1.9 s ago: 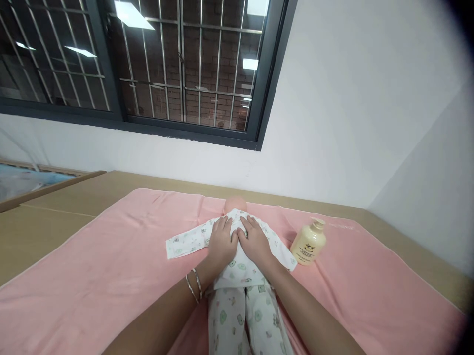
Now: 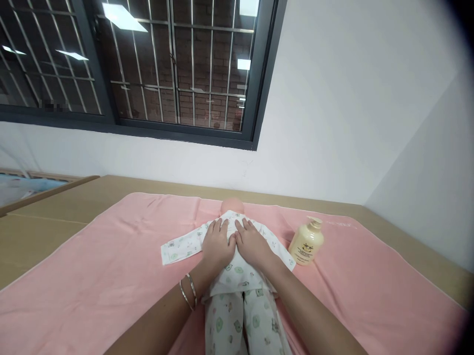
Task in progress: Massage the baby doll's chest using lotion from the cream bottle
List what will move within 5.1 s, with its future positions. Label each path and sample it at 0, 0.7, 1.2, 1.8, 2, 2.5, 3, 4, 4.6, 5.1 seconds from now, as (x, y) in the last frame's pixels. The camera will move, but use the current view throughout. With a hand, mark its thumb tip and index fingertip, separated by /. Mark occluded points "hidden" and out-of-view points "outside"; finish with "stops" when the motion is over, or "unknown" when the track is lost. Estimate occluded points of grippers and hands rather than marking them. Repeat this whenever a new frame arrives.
left hand: (231, 234)/(228, 221) (229, 234)/(230, 223) (229, 234)/(232, 225) (230, 232)/(227, 218) (229, 233)/(226, 218) (226, 232)/(226, 218) (229, 235)/(232, 227) (277, 255)/(284, 256) (305, 218)/(301, 211) (282, 204)/(291, 205)
right hand: (238, 232)/(236, 220) (237, 234)/(237, 223) (237, 234)/(234, 221) (237, 229)/(237, 217) (236, 230)/(237, 218) (235, 233)/(232, 219) (235, 236)/(233, 222) outside/(185, 317) (295, 237)/(286, 214) (307, 219)/(300, 221)

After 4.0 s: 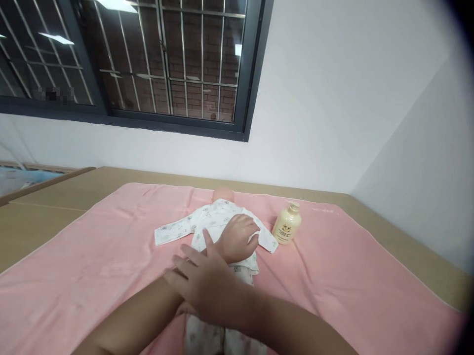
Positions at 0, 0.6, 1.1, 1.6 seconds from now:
left hand: (255, 234)/(261, 235) (285, 203)/(283, 198) (266, 192)/(274, 193) (259, 201)/(267, 203)
right hand: (178, 306)/(170, 278) (271, 219)/(267, 199) (285, 204)/(280, 207) unknown

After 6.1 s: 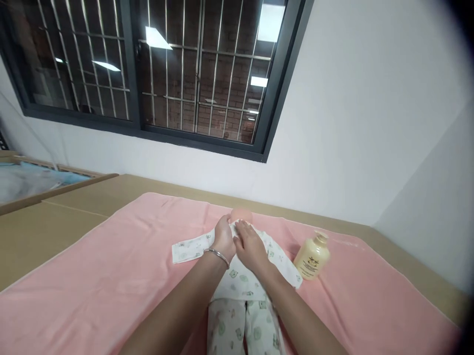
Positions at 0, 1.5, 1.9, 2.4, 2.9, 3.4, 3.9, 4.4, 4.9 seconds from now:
right hand: (239, 236)/(237, 222) (245, 235)/(245, 227) (247, 234)/(250, 231) (247, 235)/(248, 225) (247, 235)/(246, 226) (249, 235)/(248, 225) (249, 236)/(249, 235) (250, 237)/(247, 229) (247, 235)/(251, 226)

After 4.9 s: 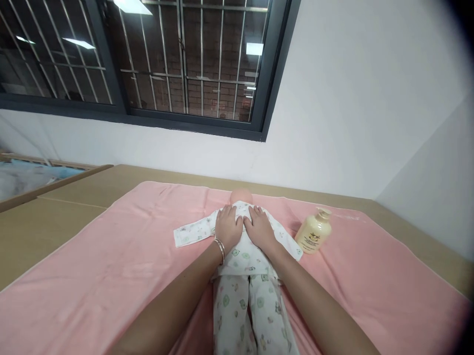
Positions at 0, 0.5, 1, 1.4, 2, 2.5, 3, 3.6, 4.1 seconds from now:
right hand: (246, 217)/(249, 208) (246, 218)/(248, 208) (245, 223)/(247, 214) (245, 218)/(247, 208) (246, 217)/(242, 209) (245, 217)/(244, 206) (245, 219)/(242, 215) (245, 220)/(241, 216) (246, 217)/(245, 208)

